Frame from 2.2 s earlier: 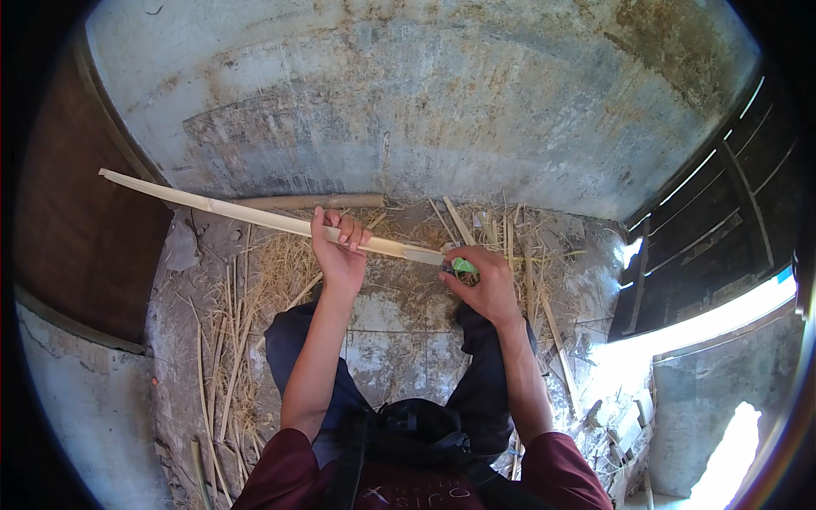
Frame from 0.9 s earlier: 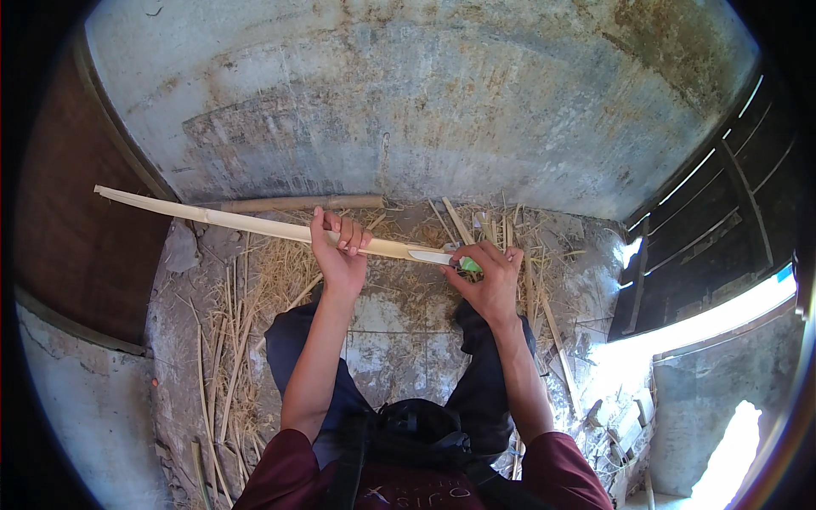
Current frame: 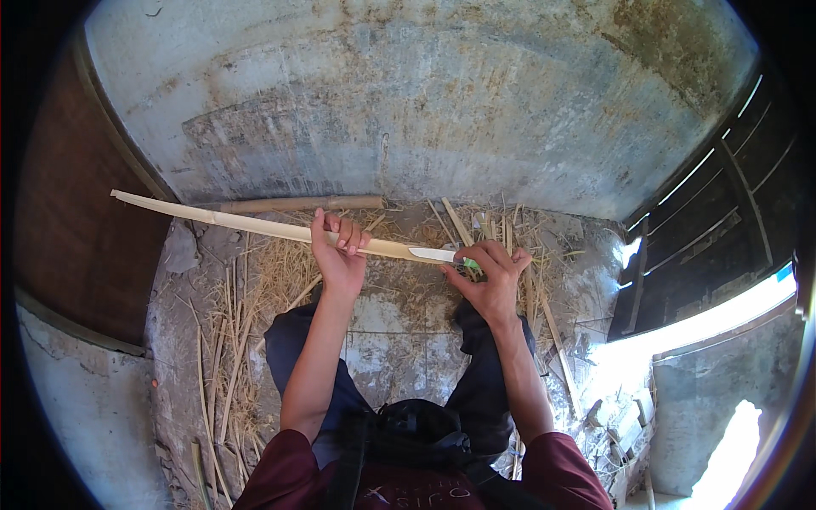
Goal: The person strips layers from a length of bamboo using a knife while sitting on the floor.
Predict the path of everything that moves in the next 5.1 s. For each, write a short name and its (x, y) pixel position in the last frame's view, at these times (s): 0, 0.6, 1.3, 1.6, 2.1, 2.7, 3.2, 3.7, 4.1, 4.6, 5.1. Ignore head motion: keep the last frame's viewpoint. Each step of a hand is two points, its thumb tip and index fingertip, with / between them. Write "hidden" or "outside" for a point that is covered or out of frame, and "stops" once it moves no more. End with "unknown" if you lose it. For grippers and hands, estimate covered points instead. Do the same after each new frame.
long pale bamboo strip: (281, 229) (280, 231) (271, 237) (270, 242) (331, 335) (404, 302) (362, 329) (352, 337) stops
knife with green patterned handle: (458, 259) (458, 261) (473, 245) (481, 252) (507, 251) (498, 249) (503, 255) (474, 272) (470, 276) (469, 274) (499, 262)
left hand: (318, 208)/(331, 232) (315, 208)/(330, 233) (300, 214)/(332, 236) (319, 217)/(352, 242) (382, 291)/(409, 281) (439, 295)/(429, 266) (433, 273)/(422, 293) (425, 272)/(414, 284) (417, 271)/(407, 287) (413, 270)/(399, 291) (411, 271)/(399, 294)
right hand: (448, 271)/(462, 259) (448, 271)/(463, 260) (456, 256)/(448, 247) (451, 249)/(445, 250) (482, 237)/(473, 244) (472, 242)/(465, 251) (498, 261)/(502, 244) (478, 282)/(475, 274) (474, 285)/(470, 278) (473, 281)/(469, 275) (499, 267)/(496, 260)

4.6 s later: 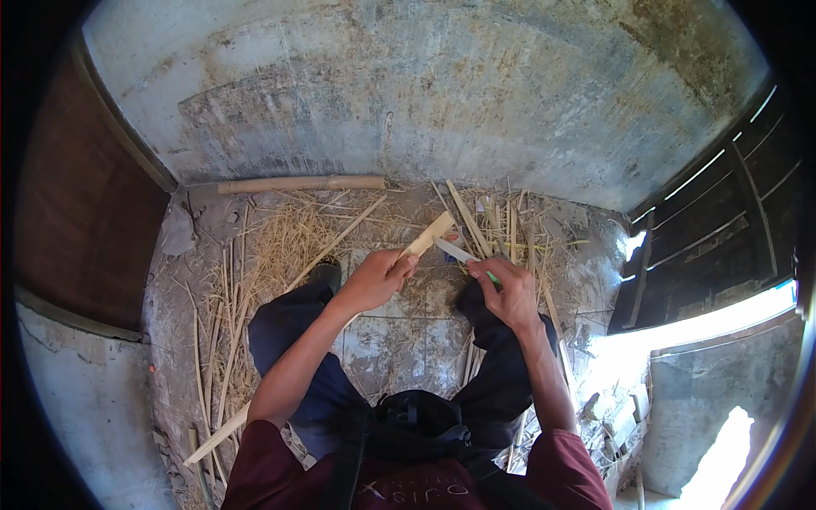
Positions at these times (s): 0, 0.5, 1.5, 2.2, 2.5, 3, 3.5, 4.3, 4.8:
long pale bamboo strip: (347, 323) (347, 323) (417, 249) (415, 246) (341, 331) (274, 325) (275, 331) stops
knife with green patterned handle: (476, 264) (507, 252) (500, 251) (543, 247) (507, 246) (480, 279) (471, 294) (466, 289) (464, 288)
left hand: (416, 257)/(401, 279) (414, 259)/(400, 282) (411, 260)/(397, 280) (413, 260)/(398, 283) (414, 263)/(397, 288) (413, 306)/(384, 322) (405, 313)/(385, 330) (412, 307)/(393, 322) (421, 299)/(397, 315)
right hand: (479, 271)/(475, 265) (507, 257)/(504, 249) (505, 255)/(501, 250) (534, 243)/(534, 241) (505, 250)/(514, 236) (488, 290)/(484, 282) (481, 304)/(476, 299) (476, 301)/(473, 294) (476, 299)/(470, 291)

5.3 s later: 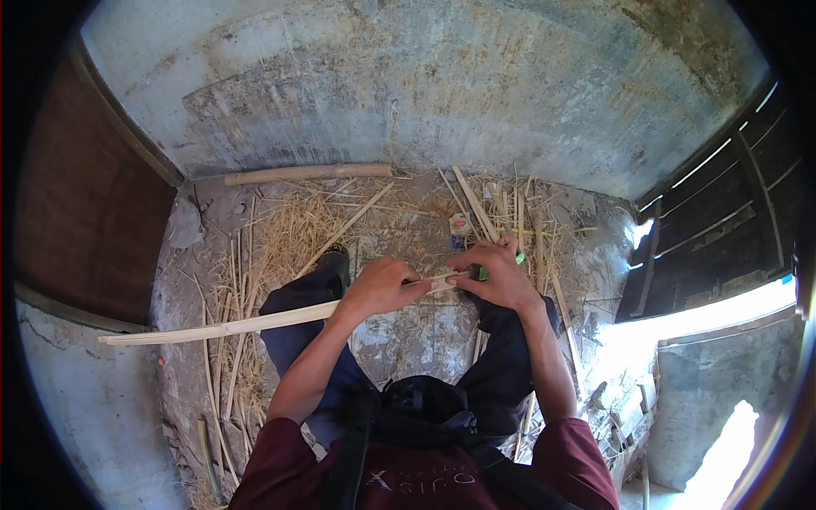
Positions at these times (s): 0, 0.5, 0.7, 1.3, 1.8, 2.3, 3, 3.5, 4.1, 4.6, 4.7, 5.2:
long pale bamboo strip: (286, 319) (284, 320) (284, 320) (282, 321) (282, 320) (282, 321) (286, 319) (287, 319) (284, 319) (305, 315) (304, 317) (339, 351)
knife with green patterned handle: (479, 272) (477, 273) (475, 276) (471, 280) (470, 281) (478, 280) (480, 275) (481, 275) (471, 267) (502, 272) (508, 277) (543, 278)
left hand: (432, 286)/(413, 291) (433, 285)/(410, 292) (434, 286)/(412, 292) (436, 291)/(428, 291) (439, 290)/(437, 289) (436, 287)/(430, 293) (433, 292)/(431, 295) (435, 291)/(430, 295) (433, 277)/(423, 286) (451, 282)/(432, 291) (454, 288)/(438, 289) (478, 301)/(466, 300)
right hand: (455, 282)/(454, 268) (454, 284)/(452, 272) (456, 287)/(451, 275) (456, 289)/(452, 279) (459, 290)/(452, 280) (469, 258)/(463, 246) (465, 283)/(459, 266) (466, 284)/(459, 264) (468, 281)/(458, 260) (566, 301)/(578, 283) (572, 308)/(582, 291) (509, 310)/(502, 285)

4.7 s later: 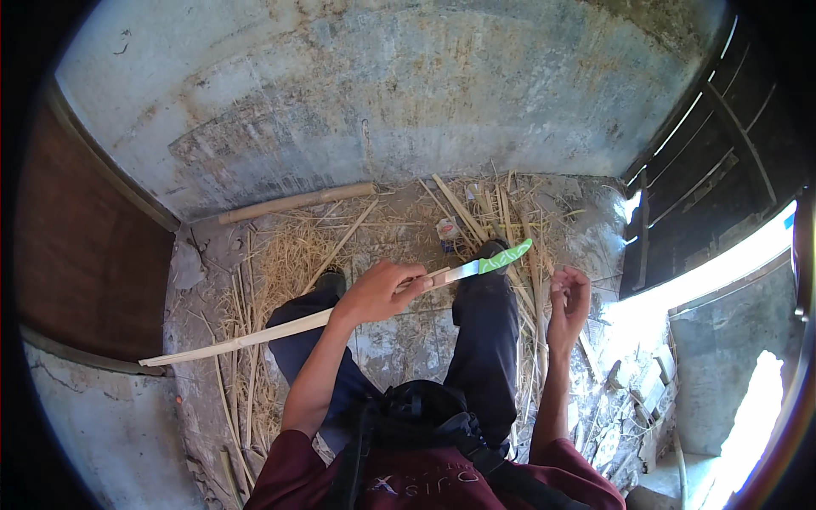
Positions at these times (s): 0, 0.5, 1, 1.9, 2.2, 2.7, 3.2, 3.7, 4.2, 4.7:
long pale bamboo strip: (296, 326) (326, 351) (328, 363) (448, 225) (481, 197) (505, 223) (590, 276) (573, 288) (571, 283) (563, 268)
knife with green patterned handle: (481, 265) (511, 258) (519, 272) (631, 160) (623, 97) (474, 57) (368, 273) (378, 315) (385, 307) (384, 294)
left hand: (430, 283)/(416, 287) (450, 289)/(439, 291) (451, 306)/(447, 303) (440, 248)/(413, 193) (407, 263)/(358, 207) (360, 356)/(165, 332) (355, 316)/(311, 277) (396, 340)/(352, 315) (397, 330)/(360, 302) (396, 317)/(362, 292)
right hand: (555, 286)/(562, 268) (484, 294)/(475, 273) (466, 297)/(461, 291) (535, 197)/(535, 196) (548, 135)/(557, 132) (472, 137)/(474, 112) (455, 270)/(438, 254) (461, 293)/(451, 294) (460, 285)/(454, 289) (452, 276)/(448, 278)

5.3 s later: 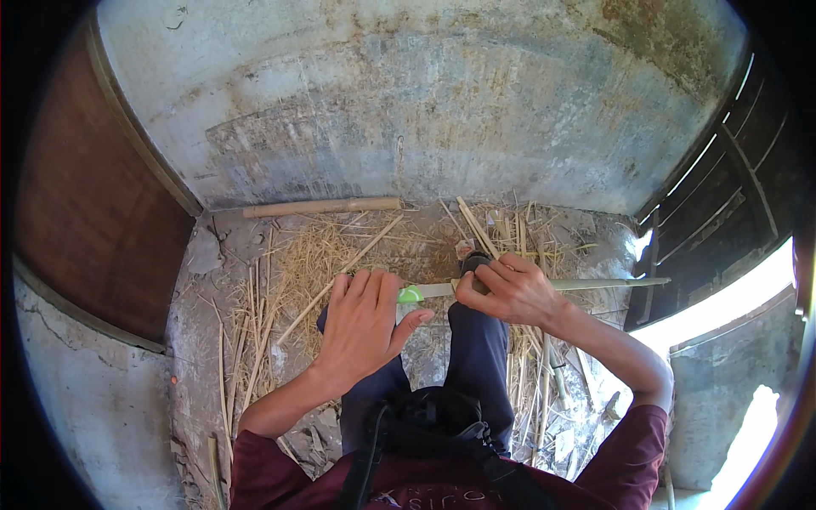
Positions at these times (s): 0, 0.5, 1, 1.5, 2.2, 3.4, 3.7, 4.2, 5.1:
long pale bamboo strip: (574, 284) (577, 256) (577, 245) (587, 283) (597, 311) (577, 295) (578, 292) (581, 298) (584, 308)
knife with green patterned handle: (414, 293) (418, 328) (412, 302) (416, 290) (421, 285) (418, 297) (418, 294) (417, 294) (421, 274)
left hand: (427, 316)/(394, 290) (433, 364)/(397, 331) (411, 321)/(392, 310) (414, 299)/(394, 294) (420, 291)/(410, 280) (413, 299)/(411, 291) (415, 295)/(411, 287) (414, 296)/(408, 287) (410, 302)/(362, 225)
right hand: (479, 286)/(476, 284) (489, 283)/(482, 294) (481, 267)/(476, 273) (471, 290)/(469, 278) (470, 290)/(468, 291) (464, 303)/(455, 290) (464, 300)/(456, 285) (463, 300)/(456, 287) (476, 290)/(466, 287)

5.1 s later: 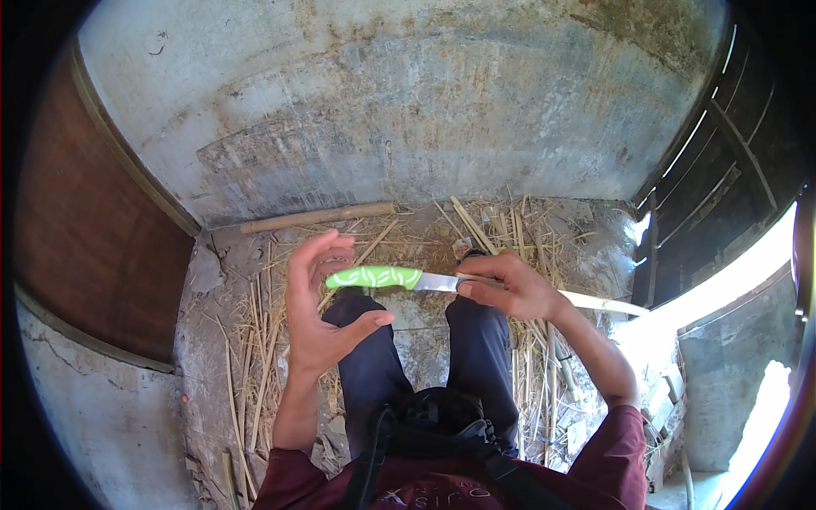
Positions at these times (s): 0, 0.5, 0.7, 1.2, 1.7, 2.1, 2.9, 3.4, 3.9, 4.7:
long pale bamboo strip: (576, 300) (569, 320) (577, 335) (479, 281) (461, 277) (532, 345) (501, 315) (501, 322) (458, 288) (507, 319)
knife with green patterned handle: (408, 278) (413, 242) (410, 255) (417, 252) (402, 246) (403, 320) (601, 300) (505, 291) (487, 289) (511, 284)
left hand: (395, 307)/(341, 235) (447, 306)/(433, 265) (447, 286)/(441, 263) (469, 304)/(450, 249) (481, 305)/(488, 281) (477, 301)/(490, 292) (470, 276)/(482, 292) (513, 306)/(485, 306) (495, 288)/(471, 299) (509, 294)/(488, 296)
right hand: (463, 289)/(454, 287) (467, 272)/(455, 281) (465, 284)/(457, 282) (472, 290)/(458, 283) (459, 283)/(455, 268) (462, 287)/(437, 267) (638, 231)/(616, 167) (501, 270)/(524, 209) (485, 318)/(490, 271) (513, 317)/(518, 274)

